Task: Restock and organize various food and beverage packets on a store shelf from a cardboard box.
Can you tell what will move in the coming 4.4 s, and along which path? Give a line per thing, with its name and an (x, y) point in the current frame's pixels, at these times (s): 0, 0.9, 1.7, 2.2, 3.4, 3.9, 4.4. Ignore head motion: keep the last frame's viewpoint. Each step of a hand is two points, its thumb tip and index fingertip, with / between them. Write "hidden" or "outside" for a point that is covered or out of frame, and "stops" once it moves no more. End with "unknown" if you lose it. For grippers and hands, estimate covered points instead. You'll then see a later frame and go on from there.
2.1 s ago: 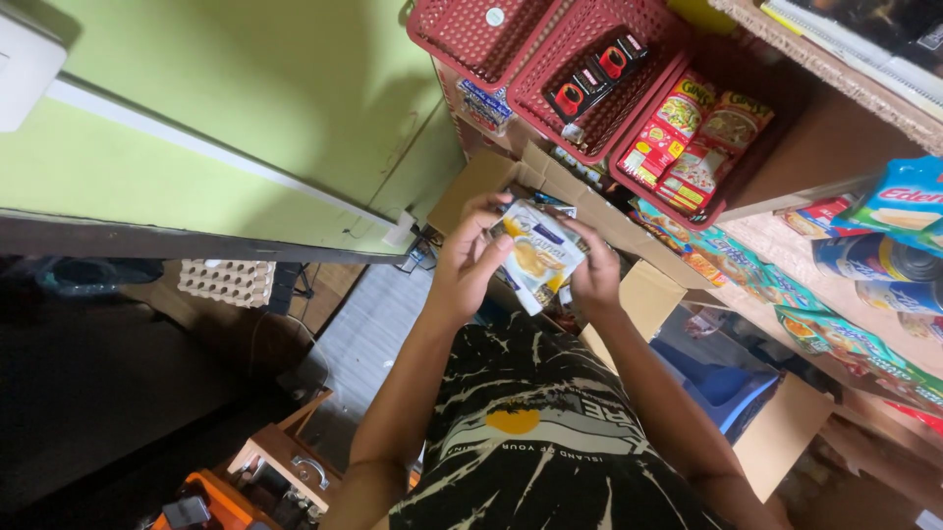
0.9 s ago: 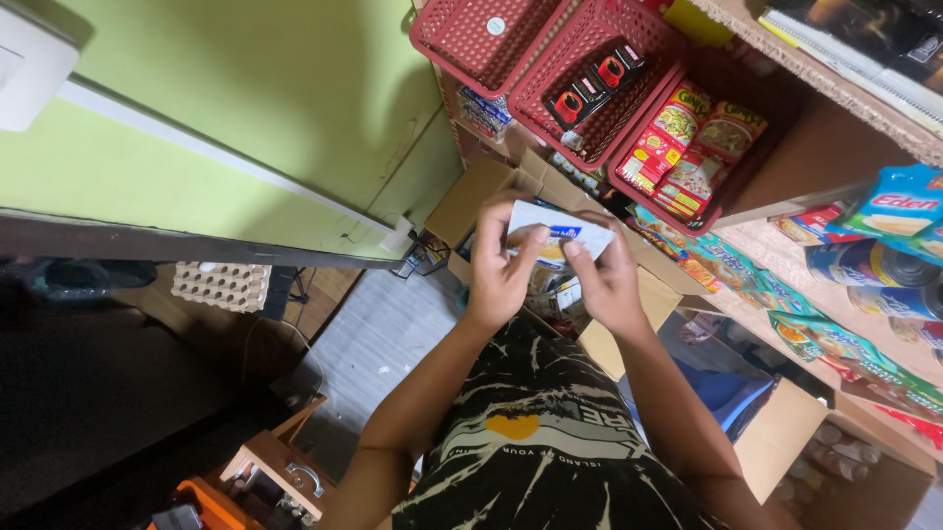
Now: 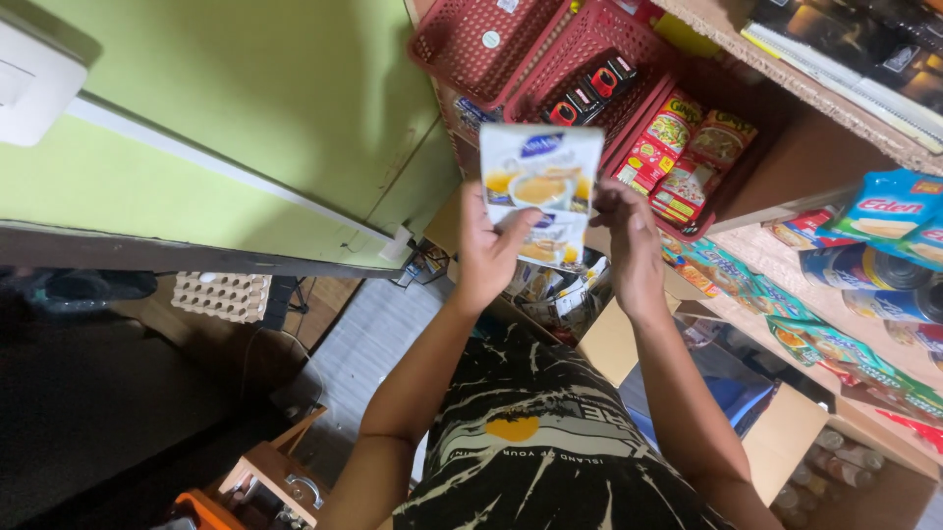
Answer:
white San Mig coffee sachet strip: (538, 191) (539, 237) (542, 253) (531, 253) (452, 223) (526, 252) (542, 243)
left hand: (537, 214)/(515, 191) (528, 246)/(515, 219) (530, 263)/(525, 236) (522, 261)/(516, 234) (434, 221)/(409, 185) (521, 259)/(506, 218) (548, 255)/(505, 195)
right hand: (633, 217)/(601, 183) (577, 222)/(567, 210) (551, 249)/(545, 225) (557, 253)/(541, 234) (577, 237)/(528, 246) (592, 223)/(553, 213) (561, 243)/(559, 216)

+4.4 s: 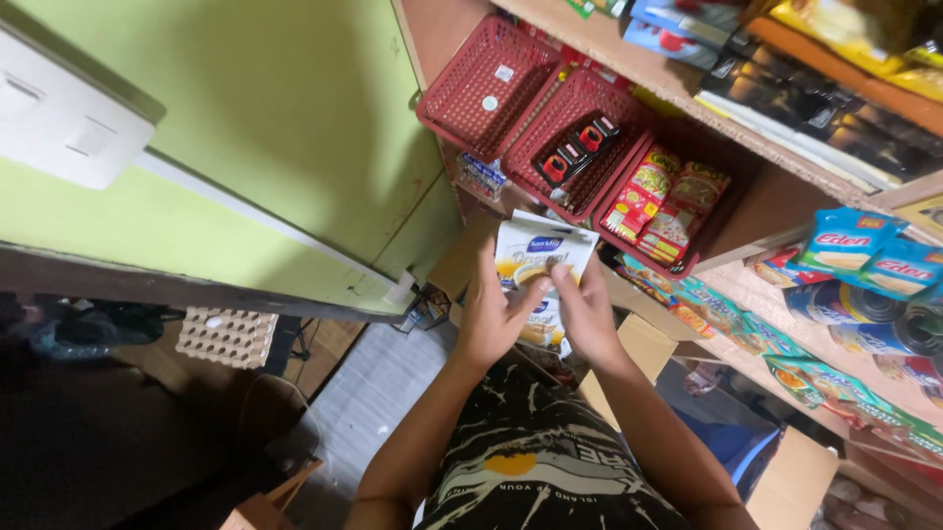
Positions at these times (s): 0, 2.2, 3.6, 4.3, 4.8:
right hand: (559, 273)/(557, 248) (626, 252)/(589, 236) (559, 295)/(560, 283) (567, 292)/(565, 282) (526, 335)/(553, 257)

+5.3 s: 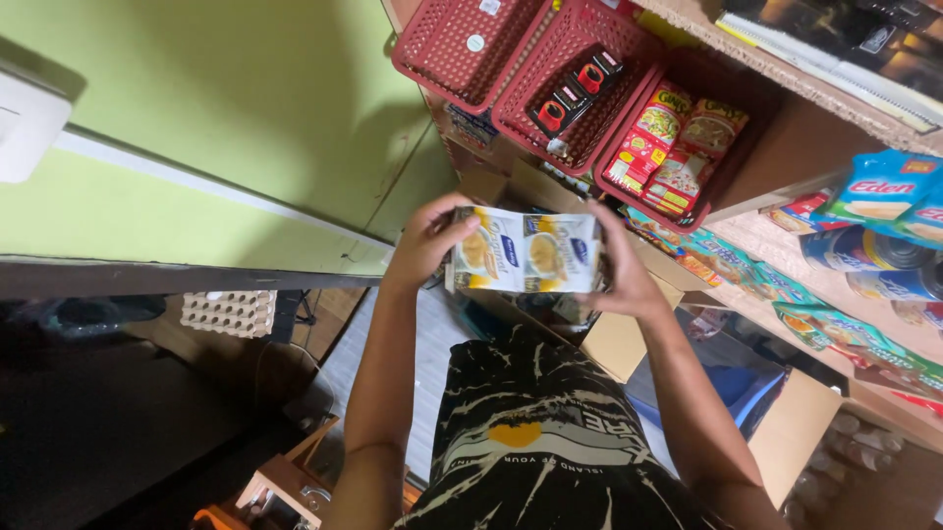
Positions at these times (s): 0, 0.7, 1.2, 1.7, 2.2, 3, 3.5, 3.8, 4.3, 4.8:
white San Mig coffee sachet strip: (523, 252) (564, 261) (531, 242) (552, 211) (485, 177) (535, 242) (543, 243) (539, 244) (541, 243) (510, 224)
left hand: (476, 223)/(480, 218) (531, 275)/(544, 243) (516, 214)/(509, 190) (542, 232)/(535, 207) (471, 184)/(466, 170) (518, 243)/(513, 224) (531, 251)/(517, 222) (534, 250)/(514, 217) (536, 246)/(518, 218) (496, 221)/(492, 212)
right hand: (575, 299)/(591, 205) (621, 276)/(595, 205) (563, 267)/(542, 235) (571, 229)/(567, 203) (531, 288)/(530, 256) (571, 228)/(547, 228) (576, 229)/(548, 223) (573, 230)/(549, 232) (579, 237)/(545, 223) (597, 220)/(559, 206)

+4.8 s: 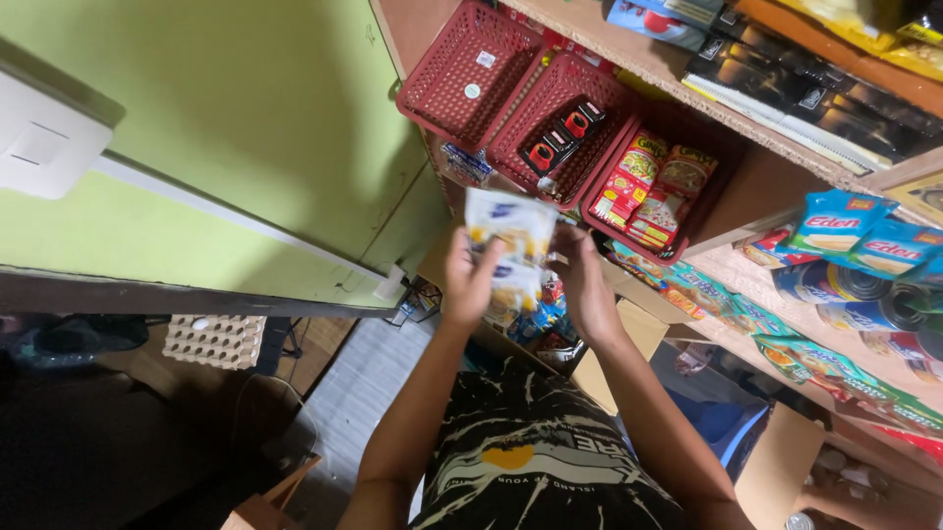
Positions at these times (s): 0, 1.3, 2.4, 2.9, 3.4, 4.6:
white San Mig coffee sachet strip: (508, 246) (533, 265) (600, 31) outside outside hidden
left hand: (496, 242)/(492, 234) (526, 271)/(495, 234) (578, 36)/outside unknown
right hand: (591, 242)/(555, 230) (544, 263)/(545, 242) (628, 250)/(604, 215) (613, 250)/(587, 222) (586, 255)/(561, 229) (555, 267)/(541, 247)

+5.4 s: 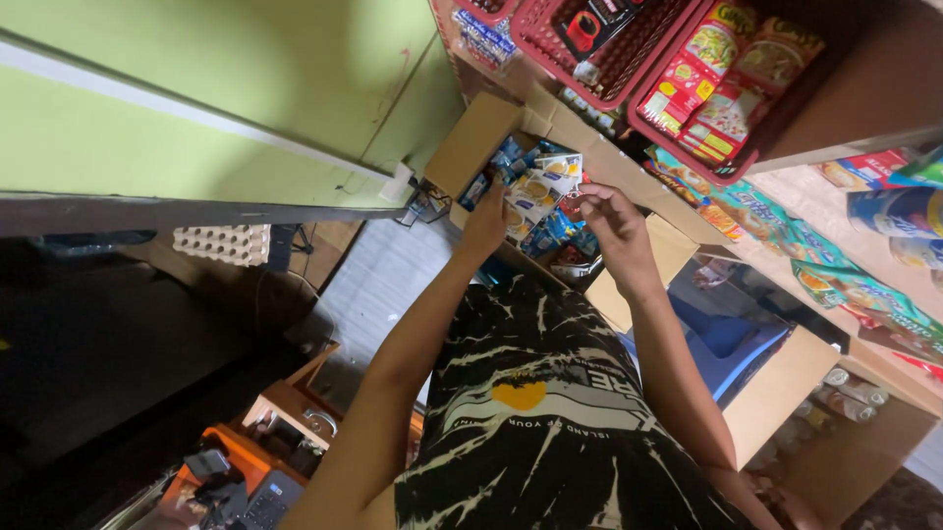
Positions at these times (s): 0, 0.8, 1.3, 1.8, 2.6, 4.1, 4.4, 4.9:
white San Mig coffee sachet strip: (536, 194) (536, 194) (536, 194) (536, 202) (567, 165) (550, 146) (522, 121) (494, 145)
left hand: (505, 206)/(504, 184) (520, 230)/(502, 208) (516, 207)/(510, 196) (514, 189)/(511, 182) (560, 170)/(522, 109) (527, 155)/(525, 136) (492, 131)/(480, 106) (471, 144)/(462, 106)
right hand: (586, 208)/(580, 193) (581, 206)/(576, 188) (589, 205)/(584, 188) (584, 210)/(583, 183) (587, 182)/(566, 173) (554, 192)/(563, 168) (529, 232)/(530, 196) (553, 216)/(546, 206)

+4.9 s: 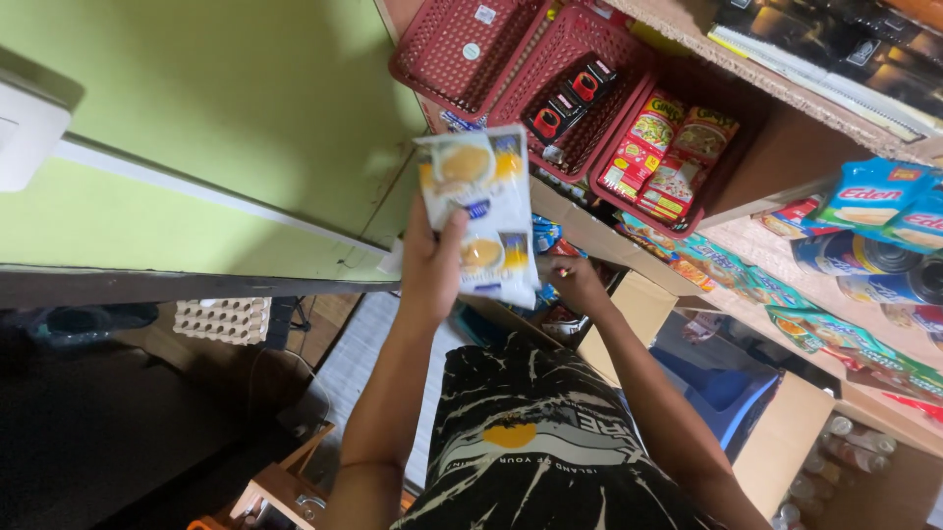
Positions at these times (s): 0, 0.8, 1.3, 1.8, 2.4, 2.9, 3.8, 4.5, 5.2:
white San Mig coffee sachet strip: (477, 213) (529, 264) (542, 249) (500, 228) (472, 250) (532, 255) (529, 257) (531, 260) (539, 246)
left hand: (460, 214)/(451, 183) (515, 256)/(509, 234) (532, 255)/(509, 226) (483, 221)/(472, 204) (444, 241)/(432, 203) (521, 247)/(493, 218) (527, 254)/(491, 207) (526, 249)/(499, 199) (465, 239)/(493, 226)
right hand: (542, 274)/(535, 265) (562, 243)/(551, 238) (590, 231)/(559, 229) (606, 234)/(577, 219) (585, 230)/(542, 228) (580, 237)/(539, 223) (576, 217)/(550, 240) (593, 208)/(555, 222) (588, 218)/(571, 225)

